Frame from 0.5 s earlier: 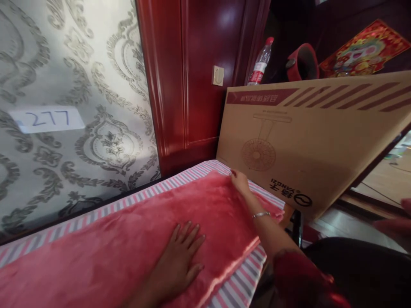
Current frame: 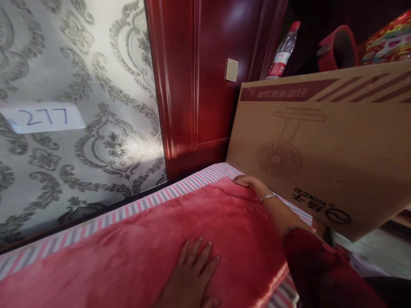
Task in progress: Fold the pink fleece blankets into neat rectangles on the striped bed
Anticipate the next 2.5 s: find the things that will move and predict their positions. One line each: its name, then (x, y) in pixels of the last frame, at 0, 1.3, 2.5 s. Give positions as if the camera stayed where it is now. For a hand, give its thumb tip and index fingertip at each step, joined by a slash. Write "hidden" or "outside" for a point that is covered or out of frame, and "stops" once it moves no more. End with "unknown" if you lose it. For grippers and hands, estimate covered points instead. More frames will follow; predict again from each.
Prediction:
pink fleece blanket: (132, 267) (130, 266) (132, 259)
left hand: (208, 304)/(220, 260) (211, 299)/(221, 259) (218, 296)/(226, 263)
right hand: (229, 180)/(231, 181) (243, 178)/(245, 185) (268, 199)/(272, 204)

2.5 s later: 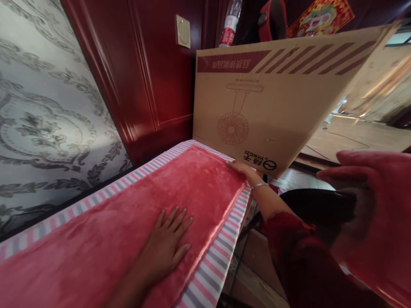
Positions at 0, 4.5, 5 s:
pink fleece blanket: (106, 248) (134, 269) (125, 275)

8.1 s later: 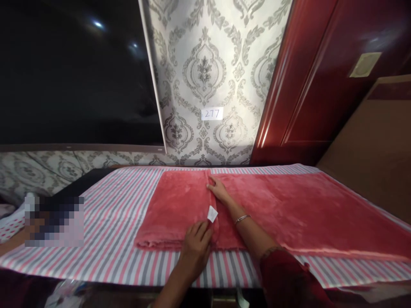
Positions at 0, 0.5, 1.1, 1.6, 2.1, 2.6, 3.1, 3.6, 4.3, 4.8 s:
pink fleece blanket: (263, 208) (261, 208) (257, 211) (256, 208) (256, 208) (257, 205) (254, 207) stops
left hand: (206, 239)/(215, 229) (218, 244)/(220, 235) (144, 250)/(143, 229) (144, 247)/(145, 228) (142, 248)/(145, 231) (137, 250)/(139, 232) (172, 214)/(171, 198) (172, 207)/(172, 197) (183, 184)/(177, 176) (183, 183)/(178, 176)
right hand: (208, 186)/(207, 176) (210, 190)/(211, 178) (209, 215)/(213, 193) (209, 216)/(214, 196) (209, 222)/(213, 200) (214, 225)/(212, 204) (200, 232)/(198, 208) (202, 212)/(199, 198) (196, 186)/(203, 177) (197, 186)/(203, 177)

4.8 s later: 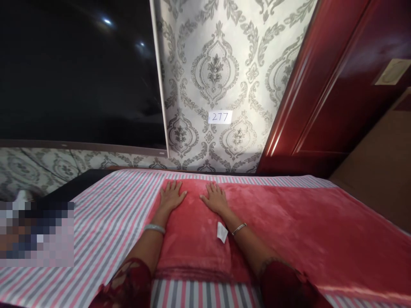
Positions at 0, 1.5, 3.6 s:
pink fleece blanket: (263, 222) (226, 212) (220, 223)
left hand: (185, 191)/(179, 182) (213, 194)/(212, 185) (242, 207)/(242, 197)
right hand: (201, 195)/(207, 185) (407, 240)/outside (281, 218)/(276, 218)

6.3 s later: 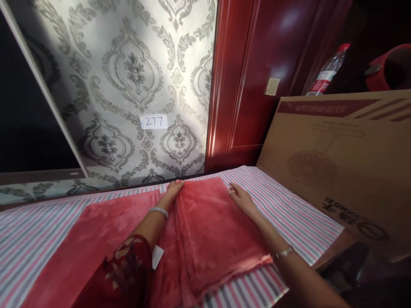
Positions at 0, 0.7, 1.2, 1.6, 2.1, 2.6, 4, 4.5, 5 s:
pink fleece blanket: (170, 240) (171, 232) (168, 238) (173, 237) (170, 242) (170, 242) (163, 251) (196, 231) (207, 228)
right hand: (229, 193)/(227, 186) (215, 181)/(216, 182) (217, 196)/(218, 185) (193, 253)/(189, 228) (178, 295)/(179, 258) (180, 295)/(179, 261) outside/(34, 298) (213, 220)/(223, 201) (259, 229)/(251, 222)

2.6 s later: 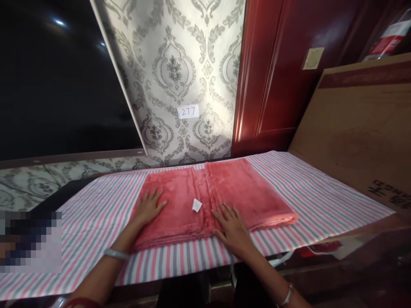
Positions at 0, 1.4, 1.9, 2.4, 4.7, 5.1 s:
pink fleece blanket: (204, 201) (202, 199) (226, 188) (233, 196) (192, 203) (184, 154)
right hand: (214, 230)/(212, 211) (150, 230)/(139, 208) (240, 176)/(248, 168) (280, 192)/(274, 191) (232, 155)/(232, 145) (226, 127)/(228, 109)

